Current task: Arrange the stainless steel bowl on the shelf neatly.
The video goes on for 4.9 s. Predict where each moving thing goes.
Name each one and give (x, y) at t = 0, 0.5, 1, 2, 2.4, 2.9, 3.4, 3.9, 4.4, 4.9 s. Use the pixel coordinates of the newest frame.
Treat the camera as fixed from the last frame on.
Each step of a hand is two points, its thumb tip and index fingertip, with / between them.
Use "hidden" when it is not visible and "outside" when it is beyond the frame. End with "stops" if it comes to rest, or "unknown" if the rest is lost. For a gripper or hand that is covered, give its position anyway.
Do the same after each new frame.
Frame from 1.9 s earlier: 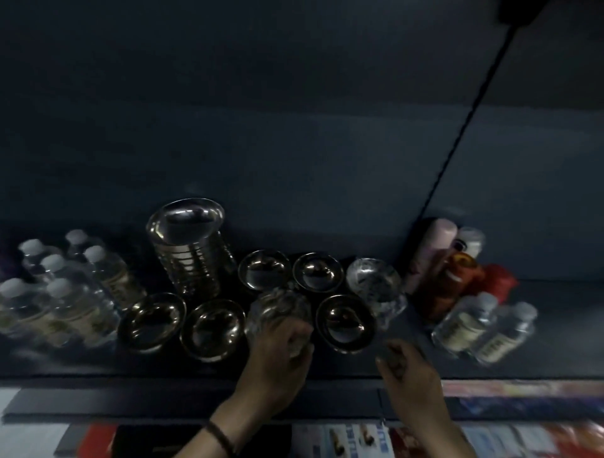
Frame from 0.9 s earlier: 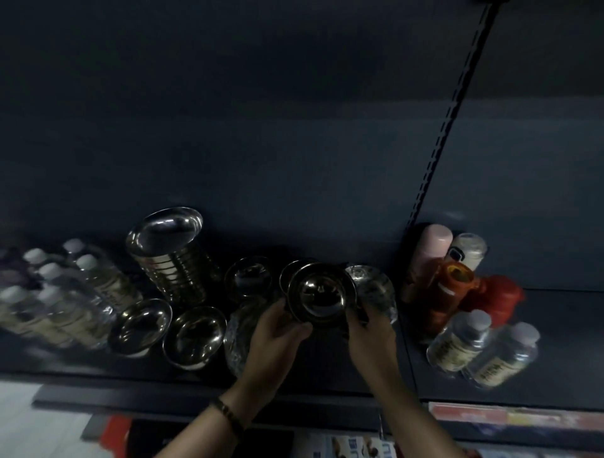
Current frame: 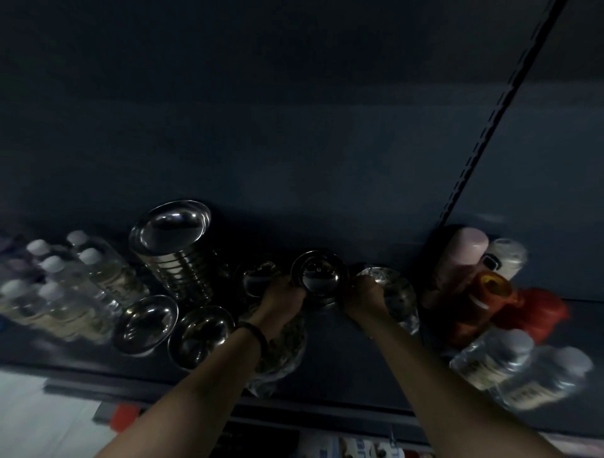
plastic-wrapped steel bowl: (283, 351) (283, 351) (263, 348) (366, 344) (398, 297) (393, 297) (387, 297) stops
stainless steel bowl: (200, 336) (200, 336) (200, 336) (200, 336) (200, 336) (200, 336) (200, 336) (200, 336) (199, 338) (228, 298)
left hand: (305, 288)/(307, 293) (240, 344)/(242, 336) (253, 365)/(239, 362) (315, 327)/(324, 321) (362, 290)/(361, 281) (368, 298)/(372, 301) (370, 318)/(373, 307) (194, 367)/(192, 370) (171, 361)/(178, 340) (193, 338)/(199, 308)
right hand: (348, 284)/(350, 288) (311, 342)/(315, 341) (288, 351)/(300, 349) (400, 354)/(398, 359) (438, 311)/(440, 318) (416, 315)/(417, 317) (412, 315)/(423, 310) (245, 364)/(245, 362) (208, 347)/(218, 343) (247, 323)/(244, 310)

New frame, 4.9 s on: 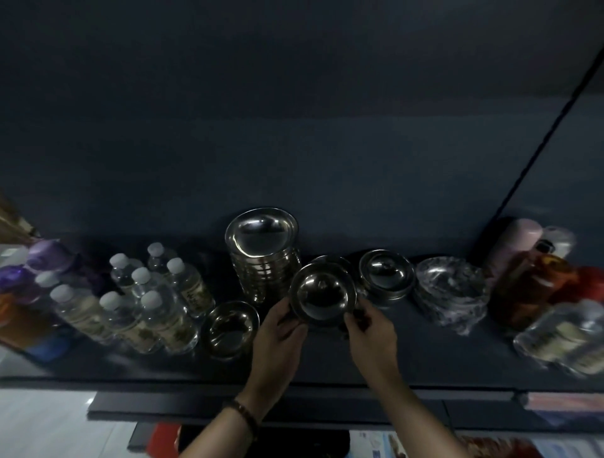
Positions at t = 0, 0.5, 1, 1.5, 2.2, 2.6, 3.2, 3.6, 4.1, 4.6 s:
stainless steel bowl: (323, 294) (332, 267) (332, 272) (330, 273) (330, 273) (330, 273) hidden hidden hidden hidden
stainless steel bowl: (229, 330) (229, 330) (229, 330) (229, 330) (236, 336) (305, 311) (334, 267) (331, 273) (331, 271) (327, 268)
left hand: (302, 332)/(303, 304) (329, 295)/(327, 271) (332, 299)/(333, 280) (222, 370)/(218, 361) (223, 368)/(212, 342) (287, 348)/(273, 313) (339, 296)/(324, 269) (345, 289)/(323, 268) (343, 296)/(332, 270) (241, 333)/(244, 333)
right hand: (348, 314)/(345, 302) (357, 281)/(355, 286) (354, 294)/(350, 298) (261, 348)/(267, 337) (244, 361)/(258, 328) (314, 355)/(334, 314) (342, 290)/(355, 268) (341, 292)/(353, 269) (347, 302)/(344, 280) (276, 323)/(274, 315)

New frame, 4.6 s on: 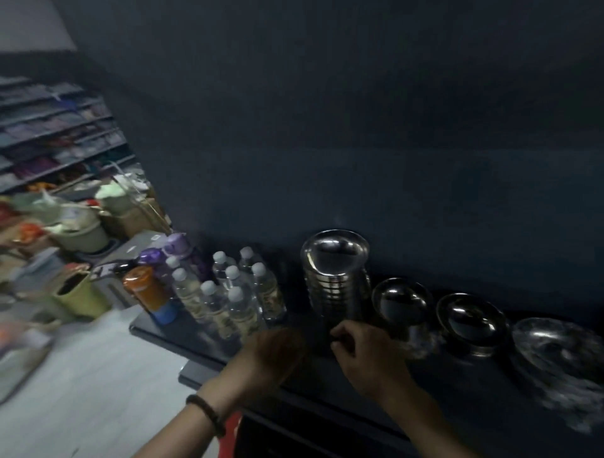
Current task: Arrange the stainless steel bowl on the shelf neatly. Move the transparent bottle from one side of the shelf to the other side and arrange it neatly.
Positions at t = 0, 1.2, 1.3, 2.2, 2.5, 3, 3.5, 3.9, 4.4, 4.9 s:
clear bottle with white cap: (176, 271) (165, 281) (163, 278) (160, 297) outside hidden hidden hidden hidden hidden
left hand: (299, 342)/(302, 344) (120, 312)/(125, 300) (115, 315)/(122, 303) (189, 315)/(199, 290) (329, 438)/(336, 373) unknown
right hand: (333, 343)/(332, 335) (171, 269)/(178, 264) (174, 265)/(176, 259) (190, 253)/(203, 248) (354, 377)/(367, 367) unknown

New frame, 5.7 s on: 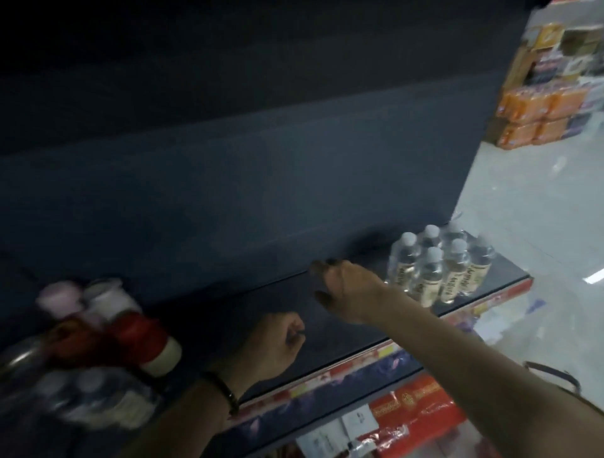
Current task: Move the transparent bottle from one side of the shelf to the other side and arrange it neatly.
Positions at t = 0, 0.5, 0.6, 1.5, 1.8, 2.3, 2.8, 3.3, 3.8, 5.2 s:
clear bottle with white cap: outside outside outside outside outside outside outside outside outside (317, 333)
left hand: (302, 336)/(302, 331) outside outside outside outside outside outside unknown
right hand: (313, 292)/(313, 265) outside outside outside outside outside outside unknown

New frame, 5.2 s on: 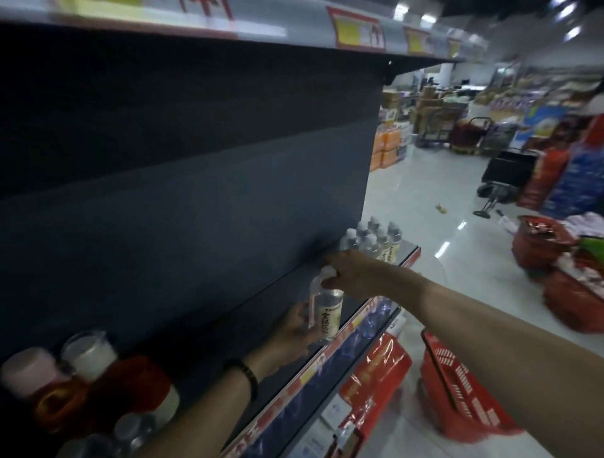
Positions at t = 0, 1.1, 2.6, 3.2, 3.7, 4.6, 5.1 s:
clear bottle with white cap: (327, 305) (337, 264) hidden hidden hidden hidden hidden
left hand: (326, 330)/(322, 311) (345, 269)/(339, 258) unknown
right hand: (324, 280)/(330, 271) (336, 248)/(337, 239) outside unknown

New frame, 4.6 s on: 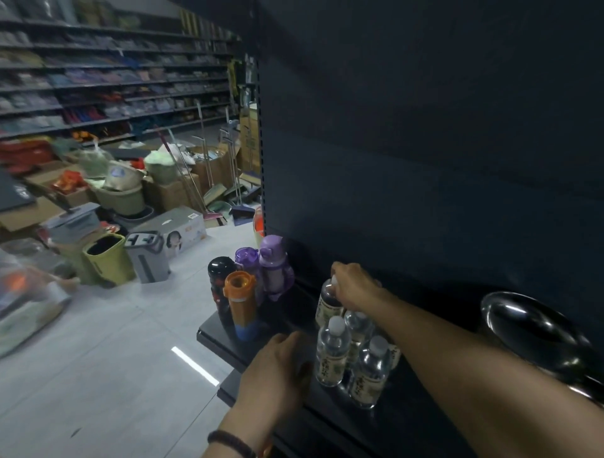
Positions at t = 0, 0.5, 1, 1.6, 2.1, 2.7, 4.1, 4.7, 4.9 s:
clear bottle with white cap: (330, 302) (359, 269) (566, 433) hidden hidden hidden hidden hidden hidden
left hand: (311, 359)/(312, 338) (348, 329)/(332, 285) outside/(535, 402) unknown
right hand: (340, 283)/(338, 281) (376, 234)/(372, 226) outside/(603, 365) unknown

